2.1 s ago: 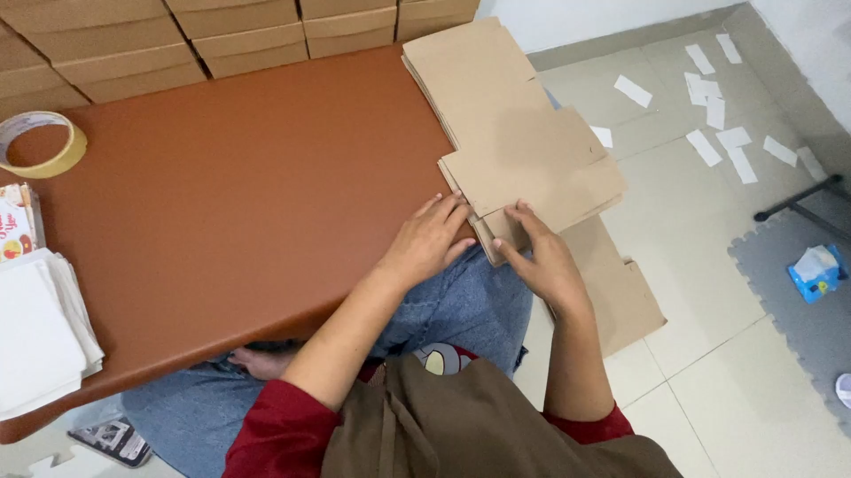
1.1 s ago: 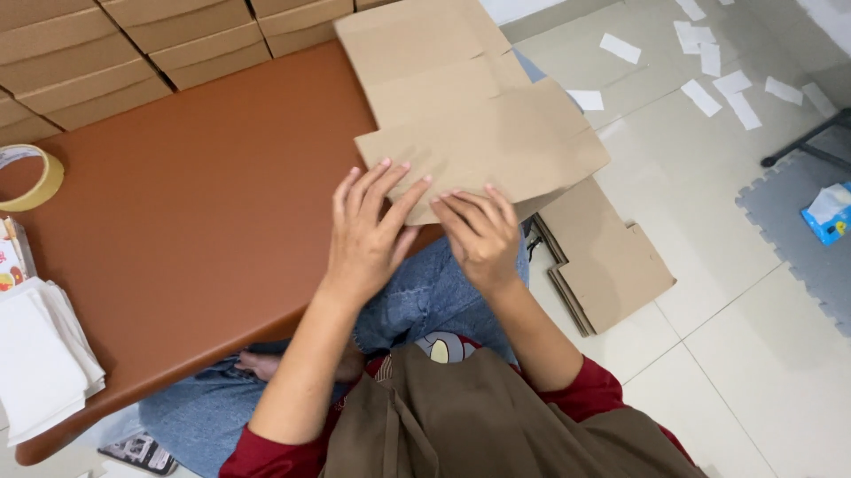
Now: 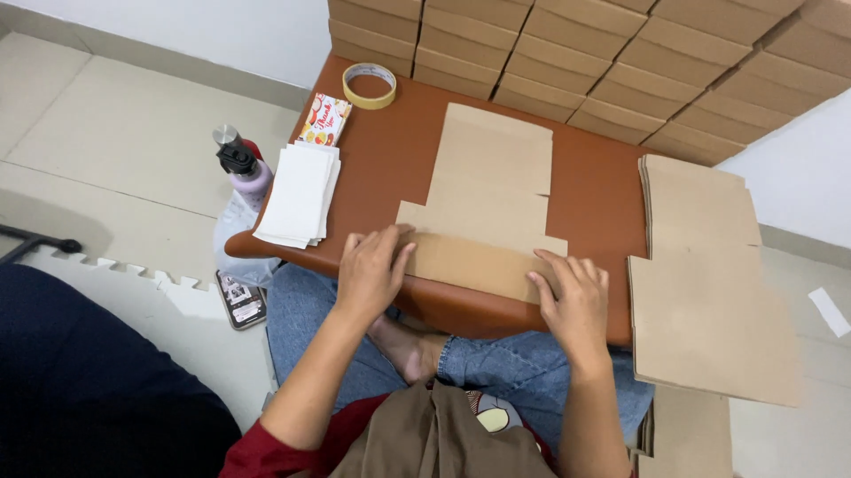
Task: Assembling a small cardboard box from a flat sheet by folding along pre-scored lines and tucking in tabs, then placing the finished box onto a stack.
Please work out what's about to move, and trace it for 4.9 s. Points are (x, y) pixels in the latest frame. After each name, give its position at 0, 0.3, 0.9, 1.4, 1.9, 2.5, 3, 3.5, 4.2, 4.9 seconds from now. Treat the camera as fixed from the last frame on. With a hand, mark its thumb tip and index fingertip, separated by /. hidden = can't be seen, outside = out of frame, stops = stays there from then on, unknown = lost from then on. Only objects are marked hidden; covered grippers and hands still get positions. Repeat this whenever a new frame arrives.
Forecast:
brown cardboard box blank: (487, 206) (473, 195) (476, 199) (473, 228) (483, 210) (494, 233) (484, 224) (495, 235) (484, 239) (486, 239)
left hand: (413, 246)/(409, 234) (400, 247)/(402, 236) (409, 262)/(403, 232) (374, 288)/(392, 276) (405, 219)/(390, 178) (432, 233)/(430, 204) (431, 233)/(420, 195) (463, 212)/(438, 172) (485, 267)/(486, 223) (484, 267)/(488, 224)
right hand: (533, 276)/(536, 254) (503, 288)/(506, 260) (430, 322)/(430, 260) (554, 339)/(530, 307) (531, 251)/(570, 220) (475, 307)/(453, 273) (451, 276)/(433, 261) (470, 315)/(493, 272) (518, 283)/(537, 254) (526, 327)/(545, 293)

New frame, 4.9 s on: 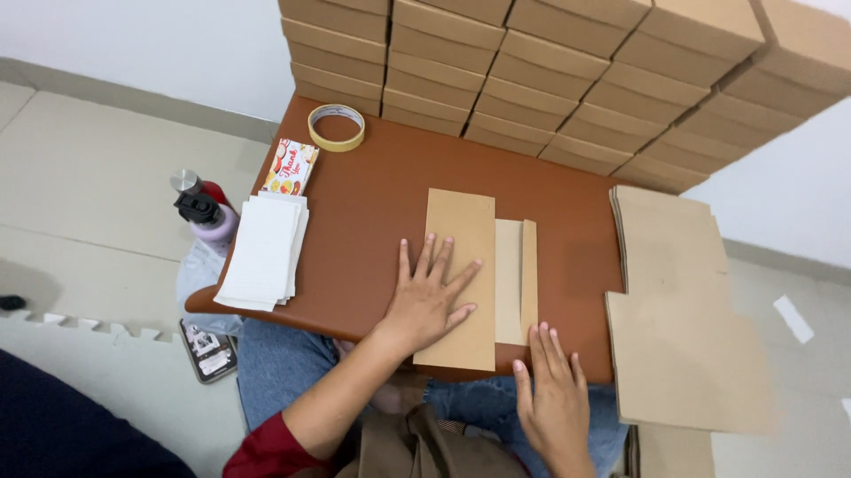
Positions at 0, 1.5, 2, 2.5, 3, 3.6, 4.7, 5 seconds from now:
brown cardboard box blank: (476, 276) (443, 258) (436, 262) (436, 258) (434, 253) (465, 205) (459, 231) (461, 226)
left hand: (475, 305)/(478, 261) (409, 296)/(423, 258) (416, 300)/(426, 271) (423, 301)/(414, 251) (429, 324)/(421, 273) (468, 338)/(473, 296) (464, 354)/(465, 298) (467, 354)/(464, 297)
right hand: (518, 367)/(536, 331) (421, 321)/(423, 290) (475, 251)/(479, 234) (483, 320)/(485, 256) (525, 268)/(513, 251) (532, 193)/(554, 173) (483, 359)/(511, 315) (471, 353)/(481, 312)

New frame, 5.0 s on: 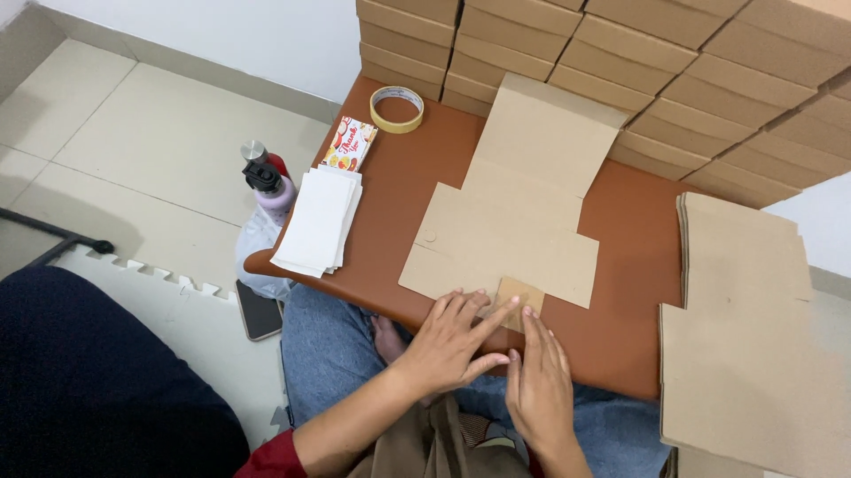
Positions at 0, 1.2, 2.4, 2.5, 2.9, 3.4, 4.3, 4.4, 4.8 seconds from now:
brown cardboard box blank: (515, 226) (509, 216) (516, 212) (517, 212) (518, 214) (522, 205) (520, 209) stops
left hand: (509, 356)/(511, 298) (510, 328)/(513, 279) (472, 344)/(478, 290) (469, 335)/(479, 283) (471, 281)/(426, 218) (469, 291)/(491, 260) (479, 225)/(506, 188) (475, 223)/(501, 183) (501, 219)/(500, 184)
right hand: (512, 356)/(527, 316) (540, 290)/(540, 253) (504, 300)/(500, 266) (500, 302)/(490, 274) (488, 314)/(486, 276) (489, 315)/(489, 286) (489, 316)/(486, 288) (489, 316)/(486, 288) (492, 335)/(493, 300)

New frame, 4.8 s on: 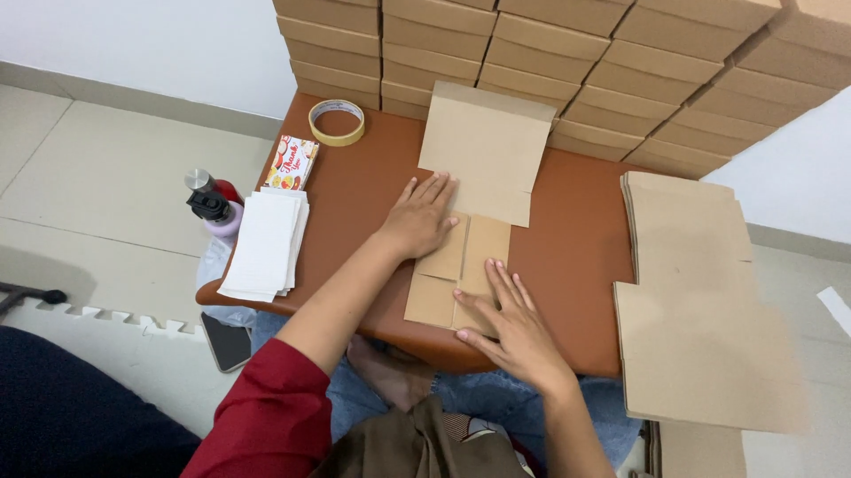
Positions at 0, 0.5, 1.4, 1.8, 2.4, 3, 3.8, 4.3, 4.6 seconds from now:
brown cardboard box blank: (475, 210) (470, 238) (472, 238) (476, 235) (476, 230) (466, 242) stops
left hand: (456, 217)/(452, 184) (462, 245)/(466, 213) (450, 218)/(424, 175) (469, 214)/(452, 173) (483, 178)/(454, 148) (436, 207)/(396, 181) (506, 318)/(521, 316) (529, 336)/(528, 340) (526, 335)/(521, 344)
right hand: (456, 333)/(455, 298) (496, 269)/(522, 233) (499, 221)/(522, 189) (491, 210)/(504, 181) (477, 167)/(499, 147) (569, 235)/(570, 198) (576, 354)/(580, 358) (542, 325)/(546, 324) (537, 327)/(541, 325)

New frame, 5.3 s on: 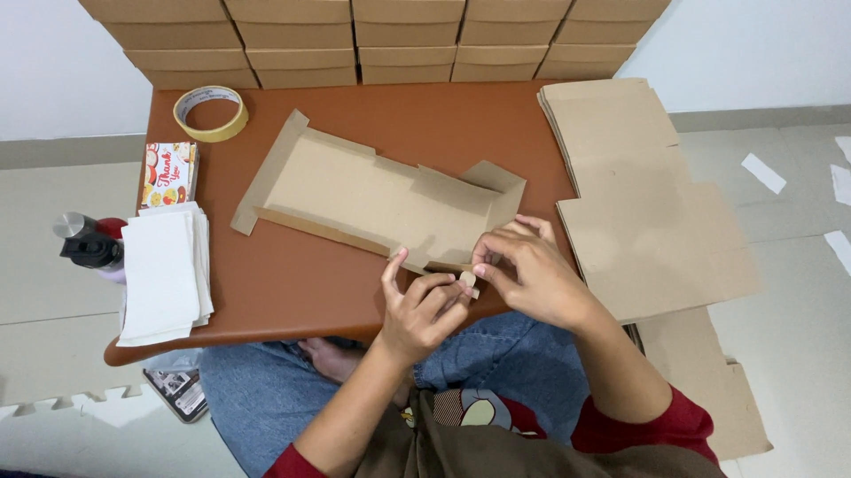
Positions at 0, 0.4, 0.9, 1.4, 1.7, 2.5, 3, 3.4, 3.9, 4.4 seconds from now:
brown cardboard box blank: (386, 203) (381, 209) (375, 216) (363, 218) (378, 218) (391, 202) (421, 210) (406, 204) (417, 203) (414, 207)
left hand: (468, 283)/(465, 297) (468, 286)/(464, 301) (467, 286)/(461, 302) (471, 293)/(462, 307) (465, 287)/(469, 277) (340, 290)/(356, 289) (423, 317)/(413, 317) (383, 304)/(381, 304) (396, 290)/(395, 287) (401, 293)/(397, 292)
right hand: (481, 274)/(484, 273) (481, 273)/(483, 277) (482, 276)/(483, 279) (481, 275)/(486, 277) (487, 274)/(487, 277) (513, 243)/(486, 241) (468, 283)/(464, 278) (463, 275)/(461, 273) (423, 294)/(427, 301) (414, 294)/(423, 310)

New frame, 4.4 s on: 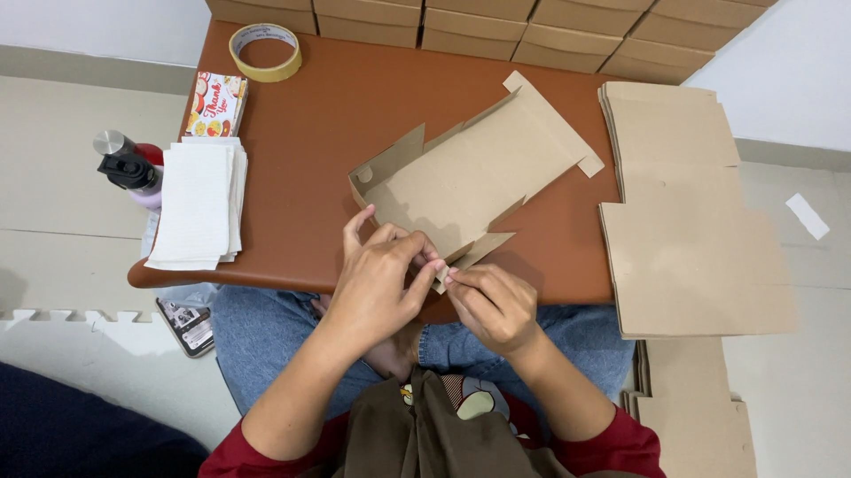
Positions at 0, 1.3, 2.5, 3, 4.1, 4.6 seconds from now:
brown cardboard box blank: (463, 183) (463, 177) (468, 187) (469, 182) (473, 192) (479, 212)
left hand: (434, 269)/(430, 268) (435, 273)/(424, 273) (440, 243)/(433, 255) (439, 252)/(439, 264) (440, 254)/(431, 265) (442, 271)/(440, 258)
right hand: (449, 272)/(454, 289) (445, 259)/(445, 263) (462, 237)/(465, 236) (459, 235)/(459, 239) (455, 218)/(457, 225) (460, 242)/(465, 249)

